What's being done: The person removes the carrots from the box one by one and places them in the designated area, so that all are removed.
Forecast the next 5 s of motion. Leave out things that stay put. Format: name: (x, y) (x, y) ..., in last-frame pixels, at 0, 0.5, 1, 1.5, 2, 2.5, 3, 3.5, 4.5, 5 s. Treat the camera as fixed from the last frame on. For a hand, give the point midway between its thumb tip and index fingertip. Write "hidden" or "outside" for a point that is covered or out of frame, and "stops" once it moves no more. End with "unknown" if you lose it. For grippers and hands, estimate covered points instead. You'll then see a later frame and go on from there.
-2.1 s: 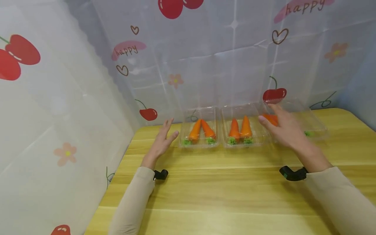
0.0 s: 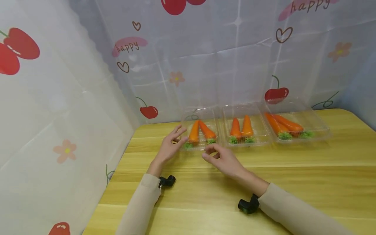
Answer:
clear plastic clamshell box: (198, 129) (196, 132) (194, 132) (193, 132) (192, 134) (191, 139) (192, 141) (191, 145) (193, 159) (192, 159)
dark orange toy carrot: (207, 131) (203, 132) (199, 132) (198, 132) (196, 134) (195, 136) (194, 138) (193, 142) (193, 155) (193, 156)
light orange toy carrot: (194, 133) (190, 136) (188, 137) (188, 138) (188, 141) (187, 145) (188, 149) (189, 154) (192, 169) (192, 170)
left hand: (189, 133) (188, 137) (190, 139) (190, 139) (184, 139) (179, 139) (170, 141) (164, 146) (162, 171) (162, 174)
right hand: (204, 153) (202, 155) (199, 154) (196, 153) (199, 156) (205, 158) (210, 158) (214, 160) (225, 171) (226, 171)

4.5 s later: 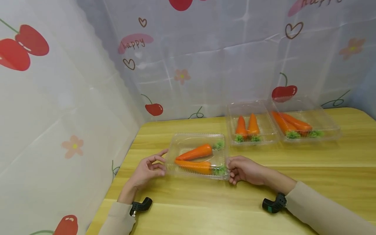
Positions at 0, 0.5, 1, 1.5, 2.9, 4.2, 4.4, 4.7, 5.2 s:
right hand: (231, 169) (232, 169) (227, 181) (226, 180) (227, 176) (227, 146) (227, 137) (226, 125) (222, 114)

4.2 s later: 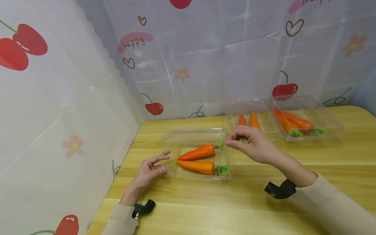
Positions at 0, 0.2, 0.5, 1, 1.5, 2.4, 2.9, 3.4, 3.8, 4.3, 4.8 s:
dark orange toy carrot: (200, 153) (200, 153) (200, 153) (200, 153) (200, 153) (200, 153) (200, 153) (200, 153) (200, 153) (200, 153) (190, 156)
right hand: (228, 145) (227, 135) (226, 124) (223, 112) (220, 106) (216, 115) (213, 115) (206, 126) (195, 138) (191, 148) (192, 153)

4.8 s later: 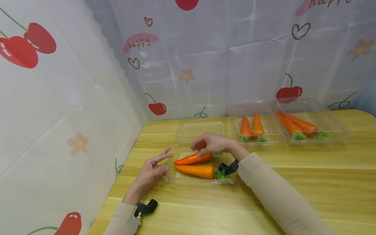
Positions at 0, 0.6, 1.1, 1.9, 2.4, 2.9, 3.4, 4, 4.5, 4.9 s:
dark orange toy carrot: (197, 158) (195, 159) (193, 153) (201, 149) (222, 143) (238, 140) (266, 132) (303, 119) (338, 113) (357, 113)
right hand: (196, 153) (198, 160) (196, 156) (203, 150) (223, 145) (240, 142) (267, 134) (302, 120) (338, 110) (362, 108)

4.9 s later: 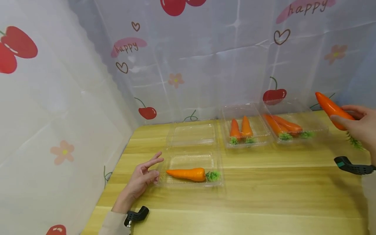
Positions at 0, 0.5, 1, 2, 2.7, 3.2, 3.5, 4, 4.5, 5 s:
dark orange toy carrot: (335, 113) (334, 124) (331, 135) (330, 135) (334, 136) stops
right hand: (340, 108) (343, 123) (338, 132) (339, 127) (333, 112) (294, 113) (270, 116) (243, 125) (221, 140) (206, 152)

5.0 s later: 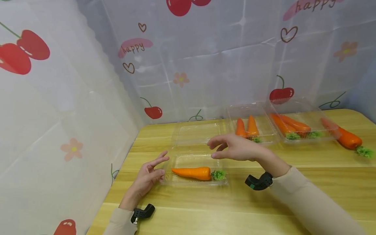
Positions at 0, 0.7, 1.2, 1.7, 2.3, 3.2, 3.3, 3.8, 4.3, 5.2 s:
light orange toy carrot: (195, 173) (195, 173) (195, 173) (195, 174) (195, 174) (196, 161) (196, 158) (203, 148) (214, 147) (244, 137)
right hand: (211, 151) (199, 163) (198, 169) (199, 172) (199, 174) (203, 162) (203, 160) (210, 151) (220, 150) (250, 139)

